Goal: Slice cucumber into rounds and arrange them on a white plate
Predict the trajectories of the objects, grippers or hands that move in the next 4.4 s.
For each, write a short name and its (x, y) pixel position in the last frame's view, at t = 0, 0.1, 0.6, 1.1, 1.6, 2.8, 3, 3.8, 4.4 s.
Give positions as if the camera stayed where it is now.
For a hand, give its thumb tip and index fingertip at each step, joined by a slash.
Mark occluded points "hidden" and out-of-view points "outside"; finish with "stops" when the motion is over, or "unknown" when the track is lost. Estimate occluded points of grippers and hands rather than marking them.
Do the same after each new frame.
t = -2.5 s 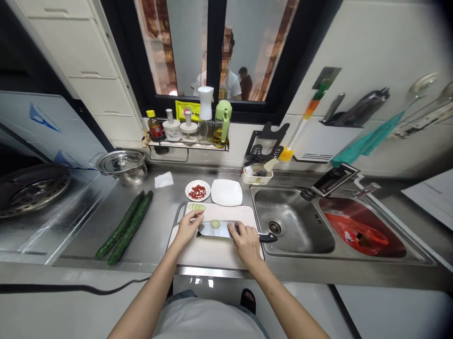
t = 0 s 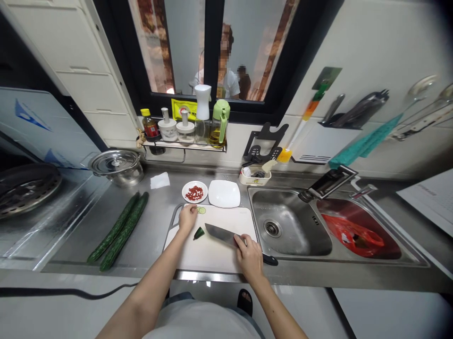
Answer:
kitchen knife with black handle: (230, 237) (231, 234) (230, 221) (215, 233) (208, 235) (208, 236) (207, 233) stops
left hand: (196, 209)/(197, 206) (192, 212)/(193, 208) (202, 236)/(202, 230) (200, 234)/(202, 231) stops
right hand: (241, 248)/(234, 235) (243, 245)/(237, 231) (234, 232)/(230, 235) (221, 241)/(220, 242) (216, 245)/(215, 244) (221, 254)/(215, 246) (219, 251)/(213, 245) (217, 247)/(211, 241) (216, 244)/(210, 240)

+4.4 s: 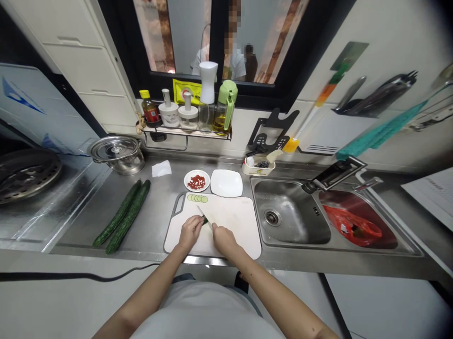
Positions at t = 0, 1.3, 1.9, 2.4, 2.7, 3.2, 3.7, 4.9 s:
kitchen knife with black handle: (209, 218) (206, 218) (207, 219) (204, 216) (202, 213) (211, 222) (206, 219) (215, 231)
right hand: (218, 232)/(213, 227) (215, 229)/(210, 225) (216, 231)/(211, 228) (213, 226)/(208, 224) (208, 221)/(205, 219) (220, 237)/(215, 234) (215, 228)/(210, 226) (227, 246)/(221, 241)

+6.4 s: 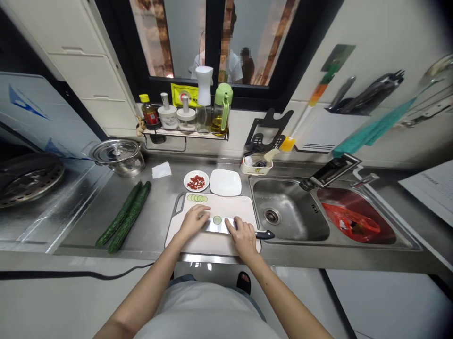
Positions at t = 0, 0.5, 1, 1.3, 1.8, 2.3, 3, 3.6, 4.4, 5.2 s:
kitchen knife with black handle: (225, 228) (227, 228) (229, 229) (230, 228) (230, 229) (230, 229) (234, 210) (218, 218) (210, 221) (214, 227)
round cucumber slice: (217, 220) (217, 220) (207, 200) stops
left hand: (208, 212)/(210, 209) (216, 216)/(216, 216) (205, 199)/(205, 199) (205, 198)/(205, 198) (205, 197)/(205, 198) (204, 197)/(206, 200) (196, 220)/(197, 219) (201, 222)/(204, 218) stops
right hand: (234, 229)/(226, 219) (237, 231)/(229, 222) (243, 233)/(233, 223) (243, 235)/(233, 224) (243, 235)/(233, 224) (243, 235)/(233, 224) (239, 222)/(234, 223) (223, 227)/(223, 227) (218, 231)/(217, 230) (226, 243)/(219, 237)

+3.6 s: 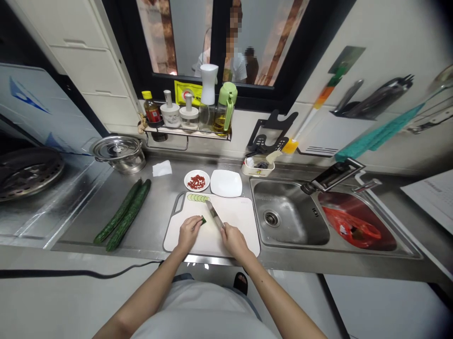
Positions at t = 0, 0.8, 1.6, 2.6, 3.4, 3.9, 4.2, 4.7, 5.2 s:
kitchen knife with black handle: (217, 219) (210, 222) (213, 228) (209, 220) (205, 217) (204, 216) (204, 215) (207, 220) (204, 216)
right hand: (223, 228)/(223, 229) (217, 232)/(216, 231) (225, 244)/(218, 239) (218, 234)/(212, 230) (215, 229)/(209, 225) (213, 228)/(208, 224) (213, 228)/(209, 225) (215, 231)/(210, 228) (212, 226)/(207, 224)

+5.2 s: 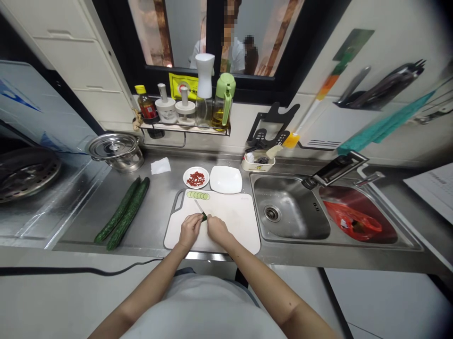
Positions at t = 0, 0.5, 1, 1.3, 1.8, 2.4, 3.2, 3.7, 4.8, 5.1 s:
kitchen knife with black handle: (204, 213) (205, 214) (208, 217) (203, 212) (205, 213) (212, 223) (225, 220) (226, 221) stops
round cucumber slice: hidden hidden hidden hidden hidden (208, 214) (216, 214) (217, 216) (211, 197) (211, 197)
left hand: (200, 220)/(204, 216) (200, 219)/(204, 216) (200, 220)/(204, 216) (200, 219)/(204, 216) (200, 220)/(204, 217) (200, 219)/(203, 216) (199, 204)/(201, 201) (215, 214)/(216, 213) (208, 195)/(209, 194) (208, 195)/(210, 196)
right hand: (212, 223)/(208, 221) (214, 226)/(209, 223) (217, 229)/(212, 226) (212, 221)/(208, 219) (214, 223)/(209, 221) (221, 230)/(218, 228) (234, 223)/(228, 214) (234, 223)/(228, 215) (240, 229)/(233, 219) (241, 229)/(233, 219)

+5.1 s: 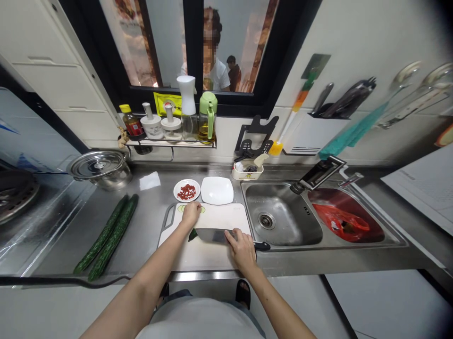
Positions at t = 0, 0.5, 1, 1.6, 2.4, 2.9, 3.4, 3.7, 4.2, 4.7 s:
kitchen knife with black handle: (222, 236) (221, 236) (220, 237) (213, 228) (200, 237) (201, 237) (197, 236) (197, 235) (194, 231) (194, 231)
left hand: (199, 207)/(201, 209) (195, 206)/(196, 204) (188, 230)/(190, 229) (195, 237)/(194, 232) (190, 234)/(193, 233) stops
right hand: (234, 241)/(225, 231) (235, 242)/(226, 230) (232, 242)/(225, 232) (221, 239)/(219, 240) (212, 251)/(208, 249) (212, 253)/(207, 252) (209, 250)/(205, 250) (208, 250)/(204, 249) (203, 245)/(200, 245) (203, 245)/(199, 244)

